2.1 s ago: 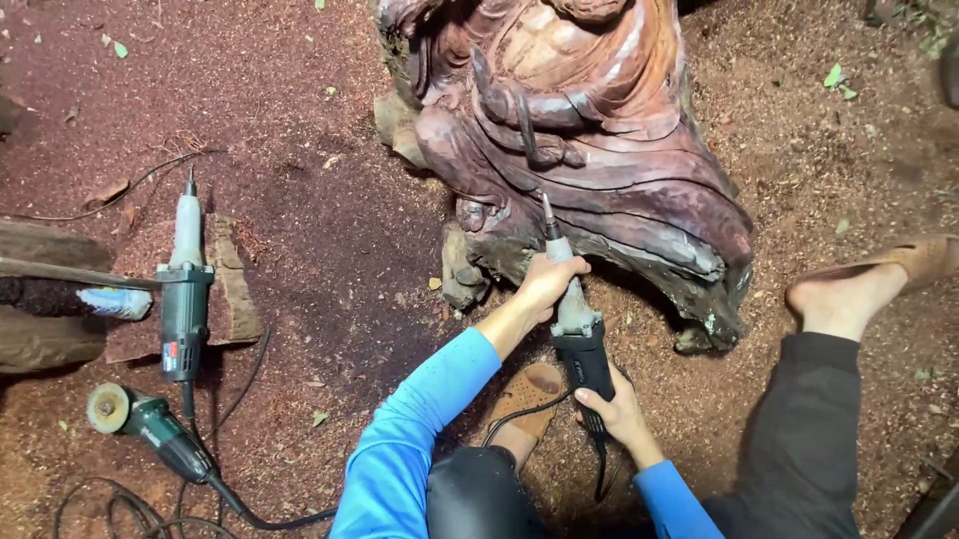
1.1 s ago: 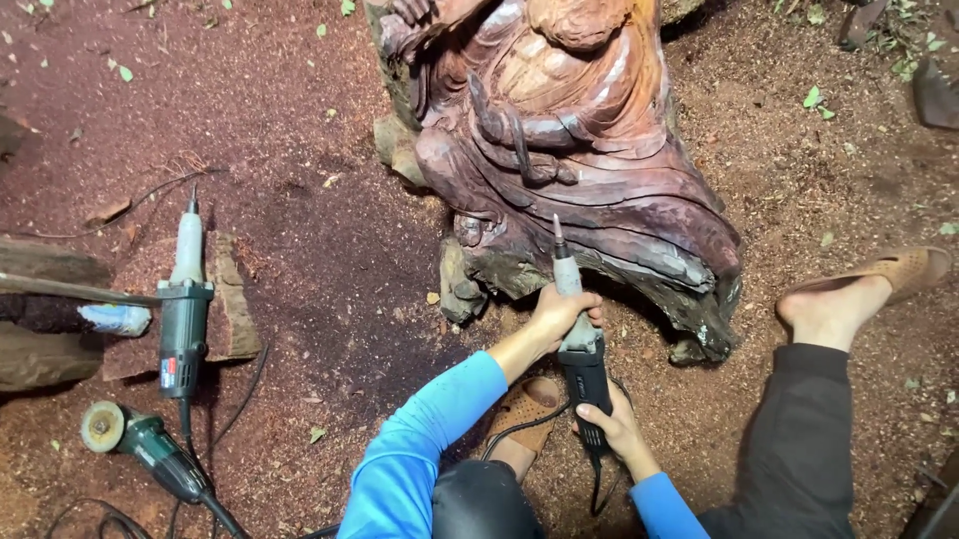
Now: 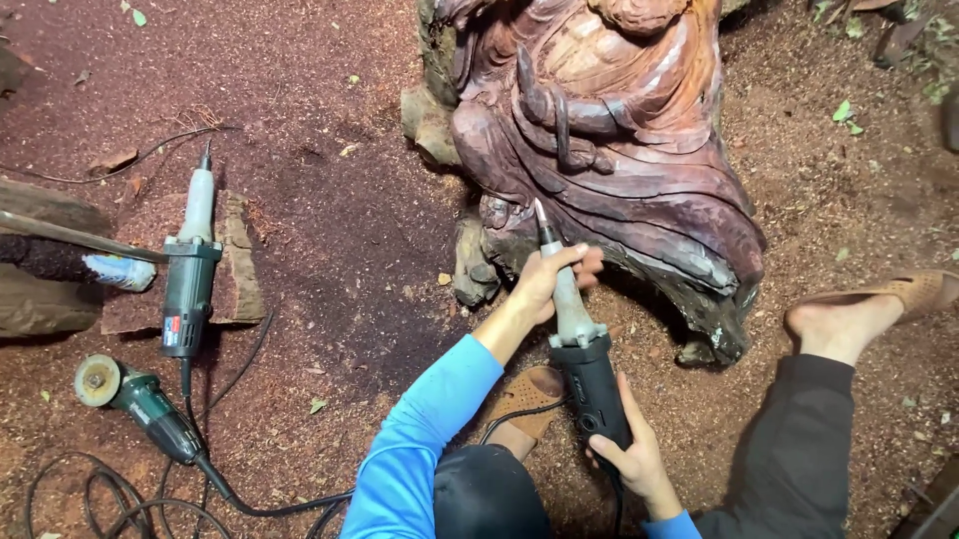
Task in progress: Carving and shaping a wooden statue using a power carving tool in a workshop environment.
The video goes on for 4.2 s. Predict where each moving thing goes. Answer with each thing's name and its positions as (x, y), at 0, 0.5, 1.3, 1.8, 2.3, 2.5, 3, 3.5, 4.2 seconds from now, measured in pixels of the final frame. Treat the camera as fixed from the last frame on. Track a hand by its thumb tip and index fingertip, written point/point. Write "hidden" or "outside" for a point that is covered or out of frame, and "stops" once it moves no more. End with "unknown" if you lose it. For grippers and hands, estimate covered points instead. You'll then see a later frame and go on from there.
black and grey die grinder: (578, 346) (566, 326) (568, 334) (566, 337) (590, 355) (625, 342) (622, 324) (619, 326) (614, 324)
left hand: (581, 250)/(591, 253) (567, 242)/(575, 246) (570, 252)/(577, 252) (571, 257)/(578, 257) (588, 266)/(599, 256) (596, 259)/(609, 246) (587, 243)/(600, 236) stops
right hand: (593, 442)/(620, 374) (572, 423)/(600, 358) (572, 428)/(599, 363) (571, 431)/(596, 366) (618, 459)/(638, 384) (687, 458)/(691, 389) (687, 432)/(688, 366) (680, 433)/(682, 371) (666, 429)/(668, 369)

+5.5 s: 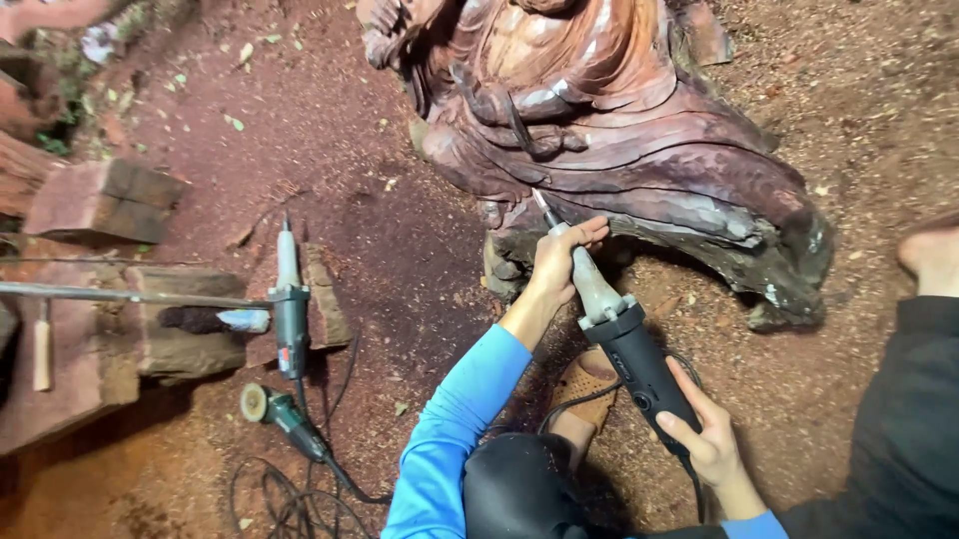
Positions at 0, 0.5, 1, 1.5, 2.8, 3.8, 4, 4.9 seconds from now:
left hand: (584, 236)/(601, 222) (580, 236)/(583, 234) (583, 239)/(582, 235) (587, 234)/(589, 227) (577, 232)/(587, 228) (578, 234)/(586, 233) (580, 234)/(586, 236) (589, 238)/(593, 235)
right hand: (665, 423)/(670, 364) (667, 422)/(670, 359) (668, 422)/(673, 360) (671, 418)/(676, 359) (675, 406)/(679, 343) (686, 395)/(682, 334) stops

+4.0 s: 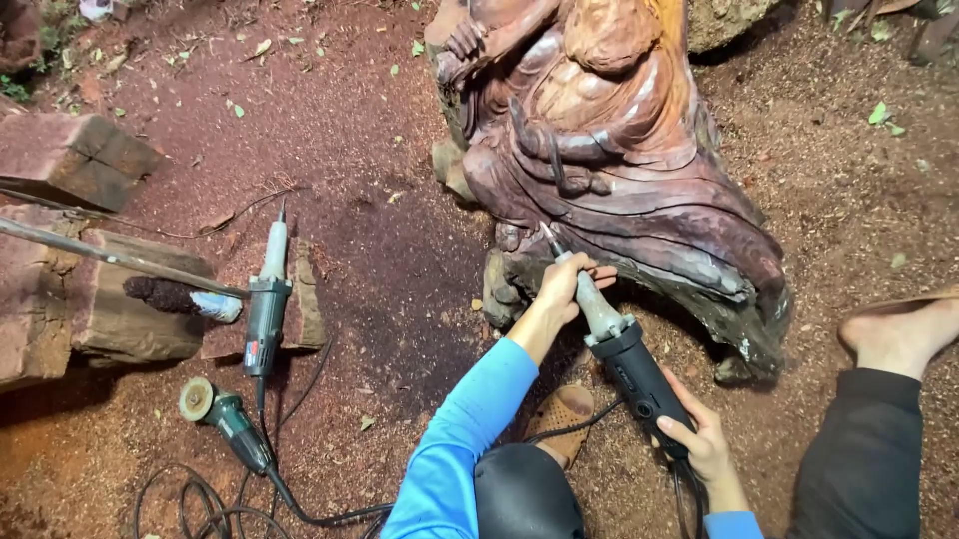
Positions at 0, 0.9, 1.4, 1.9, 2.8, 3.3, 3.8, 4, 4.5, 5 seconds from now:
black and grey die grinder: (614, 340) (617, 346) (617, 345) (621, 346) (617, 337) (617, 337) (623, 338) (621, 338) (631, 344) (603, 388)
left hand: (587, 263)/(591, 266) (595, 268)/(597, 267) (595, 269)/(599, 268) (599, 268)/(603, 265) (590, 256)/(599, 256) (593, 258)/(601, 255) (598, 257)/(608, 255) (596, 258)/(603, 257) (607, 260)/(614, 259) (607, 305)/(610, 300)
right hand: (661, 426)/(666, 370) (663, 433)/(666, 375) (661, 436)/(668, 378) (664, 437)/(669, 380) (667, 435)/(675, 379) (668, 435)/(675, 377) (673, 436)/(680, 379) (670, 434)/(679, 379) (680, 440)/(687, 384) (637, 476)/(624, 428)

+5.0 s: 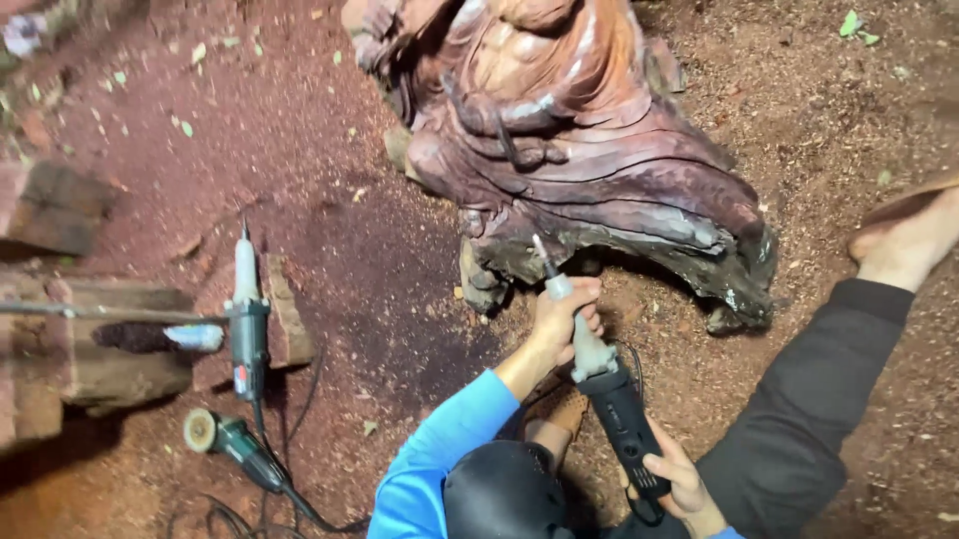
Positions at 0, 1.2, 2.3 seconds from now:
black and grey die grinder: (601, 376) (577, 389) (599, 407)
left hand: (591, 292)/(594, 285) (557, 316)/(562, 308) (605, 335)/(606, 313)
right hand: (649, 460)/(631, 410) (643, 444)/(627, 398) (602, 482)/(582, 464)

